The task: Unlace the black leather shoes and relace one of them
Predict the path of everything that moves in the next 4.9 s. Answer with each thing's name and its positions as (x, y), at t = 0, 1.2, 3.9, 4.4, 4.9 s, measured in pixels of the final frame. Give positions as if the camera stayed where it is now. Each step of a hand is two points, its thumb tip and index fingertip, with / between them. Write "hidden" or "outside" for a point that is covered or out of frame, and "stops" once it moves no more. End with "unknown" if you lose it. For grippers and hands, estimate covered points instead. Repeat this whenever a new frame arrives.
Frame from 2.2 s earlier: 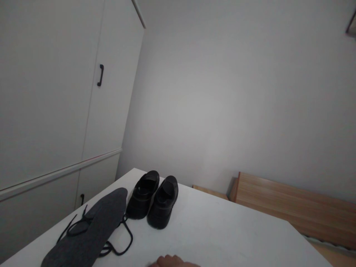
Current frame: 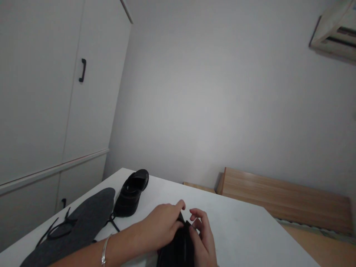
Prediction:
black leather shoe: (178, 243) (173, 248) (173, 222) (169, 247) (171, 237)

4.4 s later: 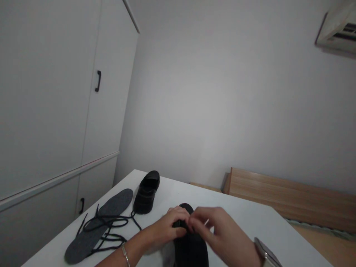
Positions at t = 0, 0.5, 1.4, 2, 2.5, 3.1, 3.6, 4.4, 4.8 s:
black leather shoe: (189, 239) (191, 230) stops
black shoelace: (111, 222) (131, 220) (210, 215) (210, 215) (205, 205) (206, 218) (212, 238) (206, 229) (206, 230)
right hand: (191, 221)/(190, 231) (211, 208)/(209, 216) outside/(169, 211) (249, 204)/(251, 202) (255, 200)/(253, 198) (252, 202)/(248, 199) (208, 212)/(206, 223) (203, 220)/(204, 225) (205, 222)/(202, 226)

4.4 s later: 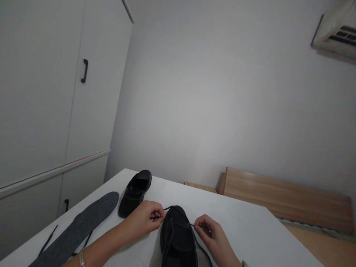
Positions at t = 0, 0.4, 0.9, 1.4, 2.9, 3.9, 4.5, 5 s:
black shoelace: (196, 239) (197, 240) (194, 233) (191, 226) (192, 229) (187, 209) (190, 206) (197, 188)
left hand: (159, 221)/(163, 223) (158, 224)/(163, 226) (164, 221)/(168, 226) (177, 215)/(173, 225) (180, 204)/(182, 205) (176, 196)/(180, 190) (180, 200)/(182, 201) (196, 205)/(189, 219)
right hand: (195, 224)/(195, 230) (197, 227)/(194, 231) (199, 228)/(193, 233) (194, 226)/(186, 230) (185, 203)/(184, 204) (185, 191)/(185, 191) (203, 177)/(202, 179) (215, 136)/(213, 136)

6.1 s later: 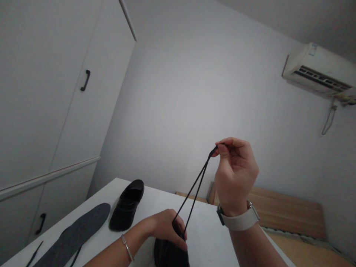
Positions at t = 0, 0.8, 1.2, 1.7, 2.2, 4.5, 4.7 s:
black shoelace: (196, 193) (199, 208) (189, 226) (188, 237) (172, 237) hidden hidden
left hand: (187, 254)/(186, 243) (213, 167)/(213, 172) (155, 156)/(155, 156) (142, 190)/(142, 192) (159, 236)/(162, 241) unknown
right hand: (220, 145)/(221, 144) (217, 152)/(217, 151) (249, 181)/(248, 183) (212, 217)/(212, 220) (187, 242)/(187, 247) (183, 232)/(171, 229) (184, 229)/(173, 223)

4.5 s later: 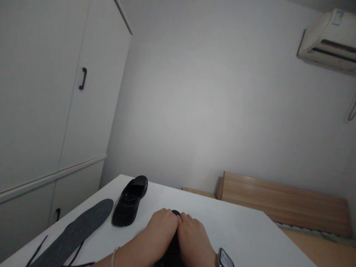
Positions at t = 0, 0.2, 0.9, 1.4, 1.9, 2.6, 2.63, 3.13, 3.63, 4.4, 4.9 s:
black leather shoe: (174, 248) (174, 248) (173, 239) (173, 239) (173, 239) (173, 239) (173, 239) (173, 239) (173, 239) (173, 239) (171, 236)
black shoelace: hidden hidden (192, 211) (190, 215) (186, 213) (187, 220) (187, 219) (186, 222) (187, 230) (174, 231) (179, 225)
right hand: (186, 228)/(174, 224) (187, 225)/(175, 219) (220, 180)/(216, 180) (202, 189)/(202, 189) (193, 190)/(191, 182) (215, 181)/(211, 184) (216, 181)/(213, 183) (210, 188)/(208, 192) (212, 219)/(212, 229) (192, 237)/(185, 241) unknown

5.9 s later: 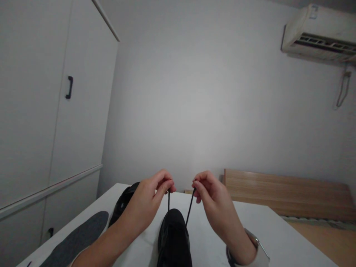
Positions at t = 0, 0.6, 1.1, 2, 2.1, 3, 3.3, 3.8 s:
black shoelace: (189, 214) (180, 215) (180, 216) (175, 210) (175, 209) (173, 232) (174, 231) (173, 242)
left hand: (173, 180)/(173, 192) (183, 195)/(184, 200) (184, 199)/(183, 199) (179, 195)/(173, 179) (179, 193)/(175, 182) (158, 240)/(162, 246) (161, 236)/(163, 244) (164, 256)/(174, 248)
right hand: (192, 180)/(192, 184) (178, 194)/(182, 196) (174, 199)/(180, 202) (178, 191)/(178, 194) (180, 187)/(180, 191) (190, 238)/(186, 244) (189, 237)/(183, 244) (186, 257)/(171, 243)

